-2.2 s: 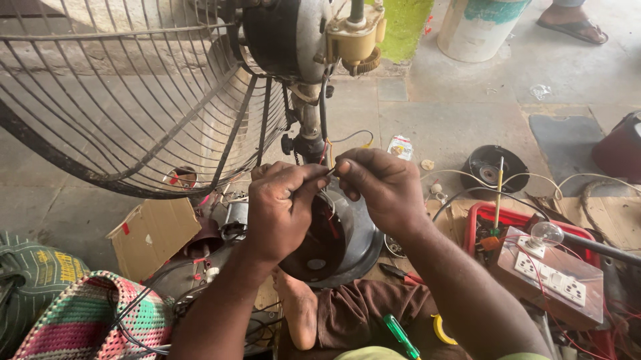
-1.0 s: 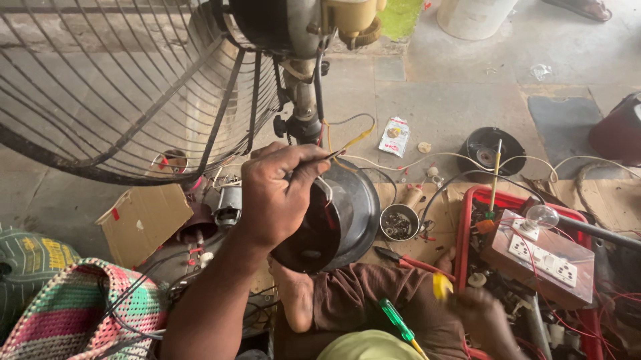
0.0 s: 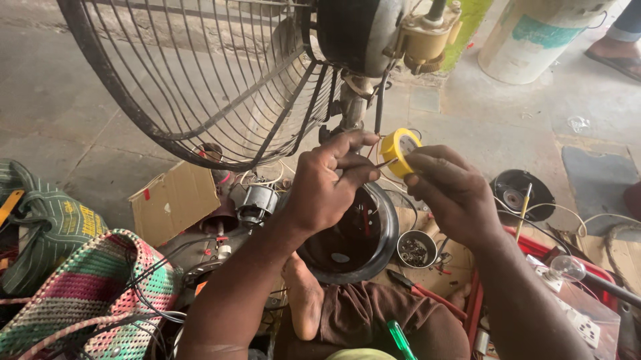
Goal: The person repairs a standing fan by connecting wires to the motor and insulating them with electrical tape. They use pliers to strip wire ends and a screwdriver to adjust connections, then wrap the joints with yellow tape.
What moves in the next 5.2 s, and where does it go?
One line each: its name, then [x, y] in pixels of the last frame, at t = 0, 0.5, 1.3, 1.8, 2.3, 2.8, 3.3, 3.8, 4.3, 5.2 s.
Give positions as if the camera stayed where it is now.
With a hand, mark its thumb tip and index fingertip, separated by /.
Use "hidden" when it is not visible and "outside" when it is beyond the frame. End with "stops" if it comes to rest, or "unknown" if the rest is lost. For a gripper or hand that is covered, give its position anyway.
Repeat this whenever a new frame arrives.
yellow electrical tape roll: [401, 152] [406, 164] [419, 170] [408, 161] [413, 179] [407, 148] [411, 176] [407, 185] [420, 169] [407, 139]
black motor cover cup: [342, 233] [349, 236] [357, 241] [351, 236] [348, 243] [348, 240] [332, 234] [338, 236] stops
left hand: [374, 172]/[376, 141] [379, 169]/[384, 155] [385, 173]/[392, 164] [381, 172]/[375, 158] [380, 167]/[381, 157] [380, 180]/[384, 170] [379, 169]/[380, 157] [381, 173]/[385, 163] [387, 169]/[383, 154] [380, 174]/[381, 165]
right hand: [410, 181]/[406, 161] [412, 192]/[408, 172] [428, 208]/[436, 125] [402, 186]/[420, 137] [398, 207]/[418, 171] [417, 191]/[440, 107] [401, 200]/[423, 149] [420, 222]/[426, 139] [409, 191]/[435, 129] [409, 167]/[420, 109]

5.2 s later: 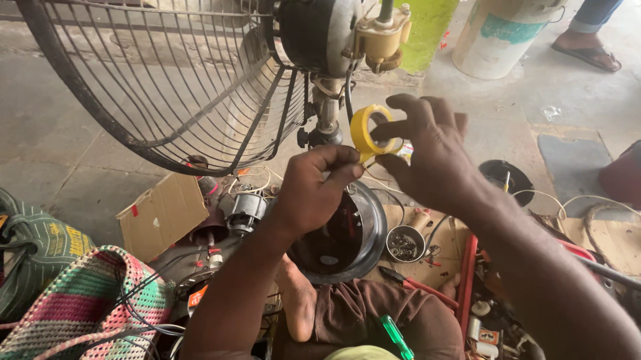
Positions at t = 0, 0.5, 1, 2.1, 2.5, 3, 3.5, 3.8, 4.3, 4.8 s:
yellow electrical tape roll: [375, 131] [384, 157] [373, 154] [370, 180] [366, 180] [376, 180] [372, 185] [361, 152] [383, 178] [382, 172]
spliced fan wires: [365, 165] [359, 152] [361, 167] [335, 161] [333, 167] [353, 168] [355, 168] [360, 185] [356, 169] [359, 156]
black motor cover cup: [327, 234] [310, 224] [322, 232] [305, 238] [317, 237] [317, 238] [338, 235] [332, 249] [314, 241] [327, 234]
left hand: [358, 169]/[359, 160] [353, 157]/[354, 148] [359, 171]/[364, 161] [328, 170]/[330, 171] [326, 179]/[332, 172] [348, 171]/[349, 164] [361, 171]/[360, 171] [356, 189]/[356, 187] [352, 175]/[355, 170] [351, 159]/[352, 156]
right hand: [385, 161]/[390, 103] [382, 182]/[391, 137] [399, 191]/[393, 123] [363, 205]/[372, 165] [363, 205]/[372, 173] [377, 208]/[387, 180] [383, 213]/[388, 163] [384, 187]/[383, 123] [378, 202]/[376, 164] [359, 190]/[363, 150]

